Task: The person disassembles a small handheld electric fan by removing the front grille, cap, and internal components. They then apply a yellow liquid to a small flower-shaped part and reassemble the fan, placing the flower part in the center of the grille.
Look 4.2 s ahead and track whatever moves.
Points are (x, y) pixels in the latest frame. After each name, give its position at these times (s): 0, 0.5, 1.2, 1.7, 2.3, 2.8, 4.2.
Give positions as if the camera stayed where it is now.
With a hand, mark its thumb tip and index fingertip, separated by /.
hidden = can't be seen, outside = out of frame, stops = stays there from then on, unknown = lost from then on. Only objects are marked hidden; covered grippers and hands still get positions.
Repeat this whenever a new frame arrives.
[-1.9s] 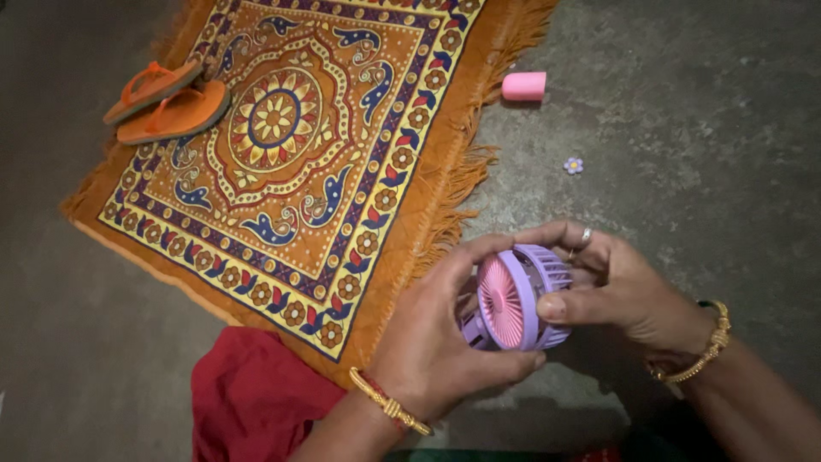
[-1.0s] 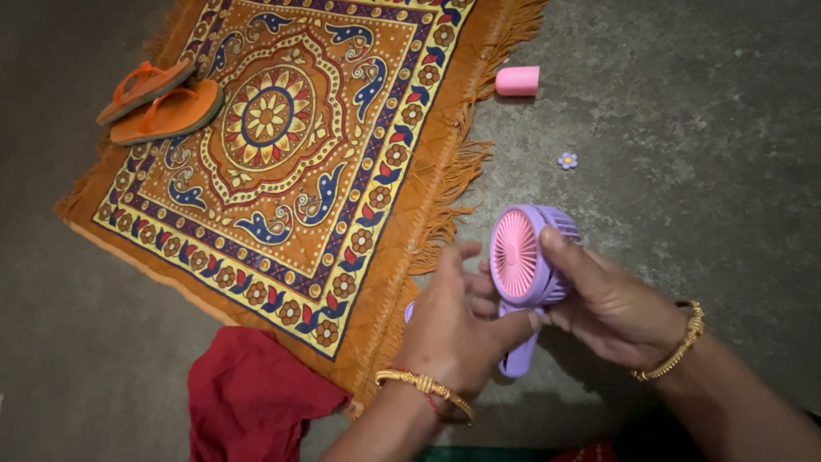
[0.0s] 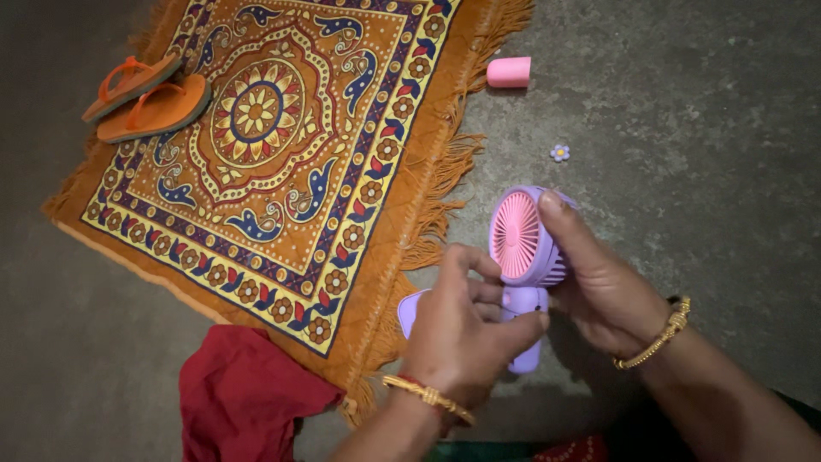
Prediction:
purple fan front cover with pink grille: (517, 250) (517, 249) (507, 267) (515, 275) (527, 267) (464, 273) (459, 277)
purple fan body with blades and battery: (549, 259) (548, 255) (543, 254) (548, 269) (557, 258) (558, 230) (527, 294)
left hand: (545, 326)/(494, 278) (553, 316)/(498, 274) (542, 320)/(469, 200) (547, 306)/(508, 200) (558, 298)/(518, 195) (506, 309)/(437, 206) (486, 313)/(444, 217)
right hand: (553, 200)/(513, 217) (542, 201)/(509, 224) (541, 234)/(494, 230) (541, 227)/(494, 230) (563, 208)/(518, 209) (620, 165)/(536, 188) (539, 238)/(536, 218)

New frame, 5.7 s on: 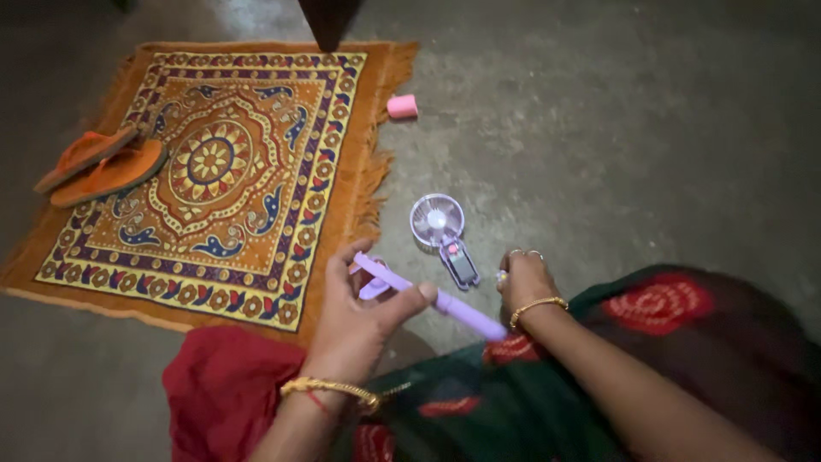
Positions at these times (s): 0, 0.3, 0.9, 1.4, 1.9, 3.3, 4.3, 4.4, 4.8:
purple fan front cover with pink grille: (400, 282) (405, 298) (421, 276) (458, 232) (511, 196) (495, 178) (499, 198) (502, 195) (506, 197)
small purple flower piece: (502, 276) (515, 275) (516, 185) (521, 171) (549, 145) (577, 130) (573, 133) (570, 136) (569, 141)
left hand: (427, 291)/(372, 244) (426, 301)/(375, 278) (440, 302)/(411, 246) (487, 237)/(449, 211) (533, 213)/(508, 167) (519, 190)/(481, 143) (524, 217)/(499, 167) (523, 217)/(506, 163) (518, 223)/(508, 160)
right hand: (502, 282)/(506, 270) (507, 284)/(515, 275) (495, 218)/(497, 214) (501, 206)/(502, 206) (531, 176)/(530, 168) (565, 155)/(555, 150) stops

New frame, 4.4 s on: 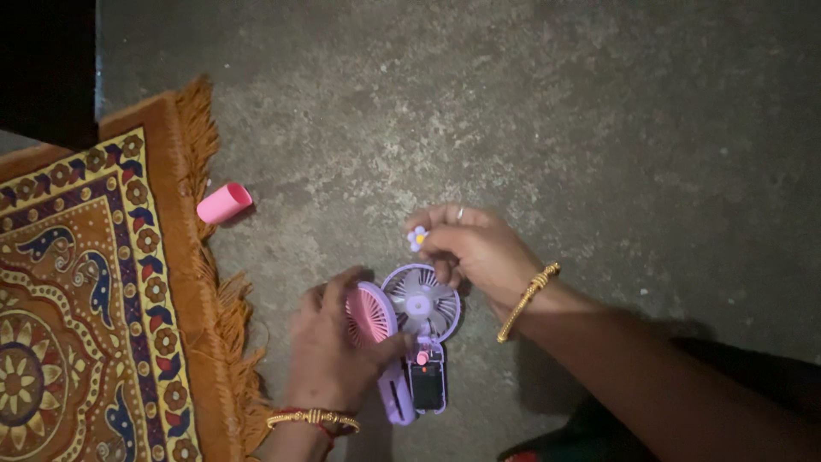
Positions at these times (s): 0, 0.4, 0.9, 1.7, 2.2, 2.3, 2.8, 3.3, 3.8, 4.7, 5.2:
purple fan front cover with pink grille: (372, 322) (380, 321) (375, 322) (376, 303) (398, 291) (396, 295) (397, 295) (336, 285) (346, 292) stops
purple fan body with blades and battery: (419, 314) (419, 314) (419, 314) (419, 314) (419, 314) (419, 314) (419, 314) (419, 314) (419, 314) (402, 281) (421, 259)
small purple flower piece: (418, 239) (425, 230) (438, 212) (399, 224) stops
left hand: (412, 343)/(360, 264) (410, 353)/(361, 259) (402, 357)/(362, 256) (409, 334)/(325, 228) (383, 330)/(348, 260) (378, 320)/(342, 261) (374, 321)/(356, 264) (314, 302)/(292, 264) (364, 313)/(322, 276) (433, 307)/(355, 217) (364, 311)/(333, 281)
right hand: (426, 243)/(410, 234) (432, 231)/(420, 225) (445, 211)/(436, 210) (382, 285)/(371, 282) (395, 287)/(387, 256) (395, 289)/(388, 259) (387, 300)/(383, 268) (422, 222)/(403, 235) (427, 215)/(411, 232) (399, 217)/(367, 241) (421, 194)/(404, 215)

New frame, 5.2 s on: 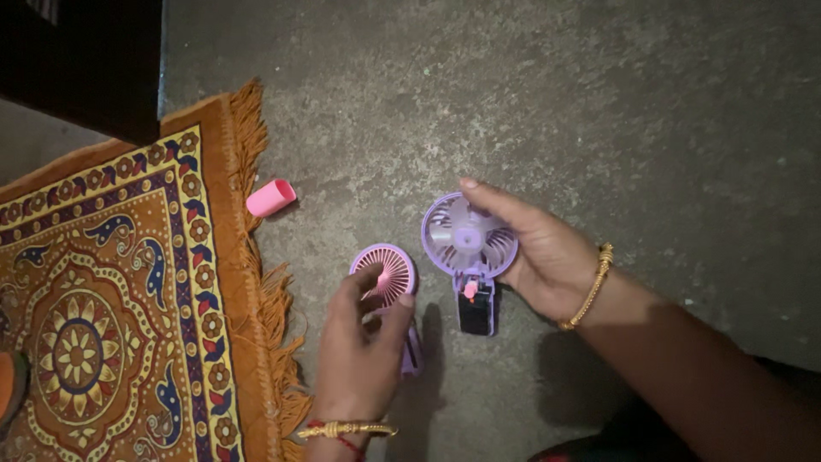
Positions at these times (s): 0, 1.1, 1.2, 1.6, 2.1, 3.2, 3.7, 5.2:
purple fan body with blades and battery: (471, 246) (483, 231) (485, 230) (484, 232) (519, 199) (552, 233) (509, 339) (484, 235)
left hand: (408, 297)/(377, 268) (492, 329)/(445, 282) (497, 321)/(446, 275) (512, 327)/(478, 285) (513, 281)/(470, 242) (549, 329)/(517, 297) (550, 435)/(516, 379) (486, 348)/(473, 302)
right hand: (470, 185)/(452, 206) (528, 170)/(469, 186) (528, 169)/(466, 184) (505, 167)/(462, 195) (535, 171)/(476, 196) (542, 186)/(495, 208) (527, 263)/(483, 292) (523, 220)/(486, 197)

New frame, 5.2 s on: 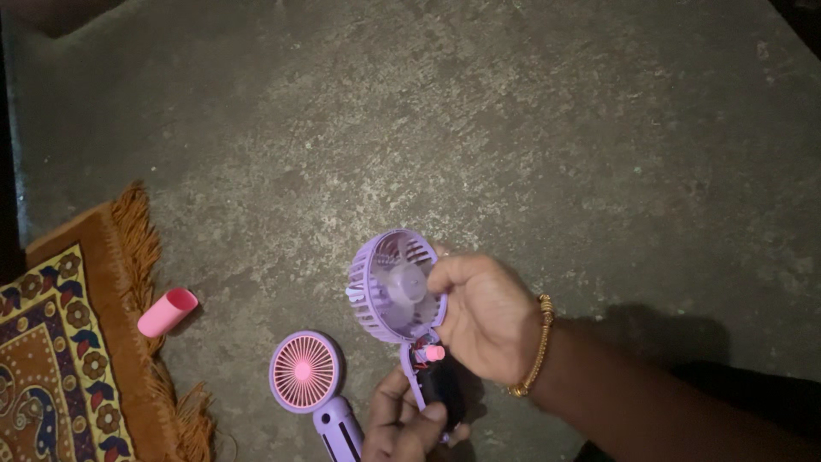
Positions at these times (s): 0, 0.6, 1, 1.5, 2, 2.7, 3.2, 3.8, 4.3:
purple fan body with blades and battery: (403, 295) (408, 310) (409, 306) (395, 312) (389, 319) (382, 318) (390, 322) (398, 331) (393, 329)
left hand: (438, 407)/(418, 360) (453, 408)/(432, 362) (448, 405)/(432, 365) (442, 406)/(428, 371) (440, 411)/(431, 378) (429, 405)/(426, 378) (437, 408)/(428, 382) (448, 411)/(439, 378) (439, 408)/(430, 379)
right hand: (430, 275)/(393, 259) (409, 237)/(385, 269) (435, 257)/(382, 252) (420, 285)/(369, 249) (397, 273)/(359, 274) (409, 257)/(354, 261) (402, 288)/(358, 267) (392, 278)/(366, 273) (415, 276)/(365, 266)

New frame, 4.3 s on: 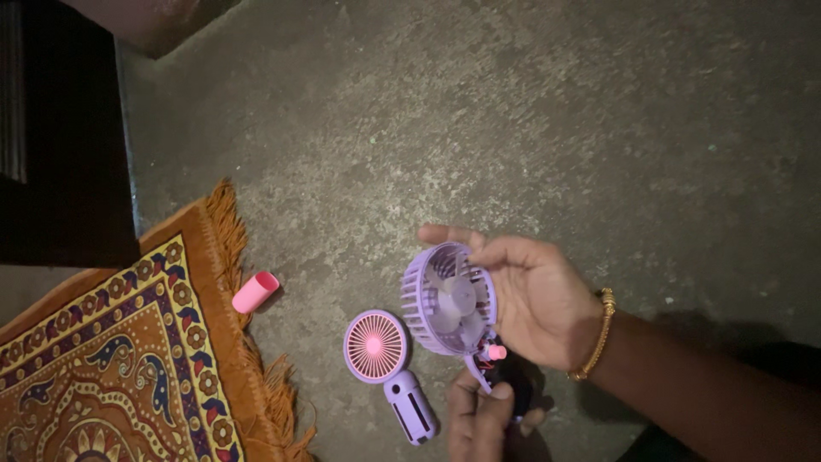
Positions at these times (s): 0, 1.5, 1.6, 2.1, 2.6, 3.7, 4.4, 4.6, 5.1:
left hand: (498, 386)/(489, 359) (501, 381)/(494, 353) (500, 382)/(495, 353) (504, 386)/(494, 354) (486, 387)/(481, 357) (482, 382)/(481, 358) (478, 377)/(480, 359) stops
right hand: (477, 255)/(426, 246) (475, 269)/(430, 247) (474, 270)/(430, 243) (447, 269)/(425, 254) (467, 260)/(424, 241) (474, 269)/(426, 240) (472, 277)/(426, 235) (478, 269)/(425, 232) (471, 275)/(426, 233)

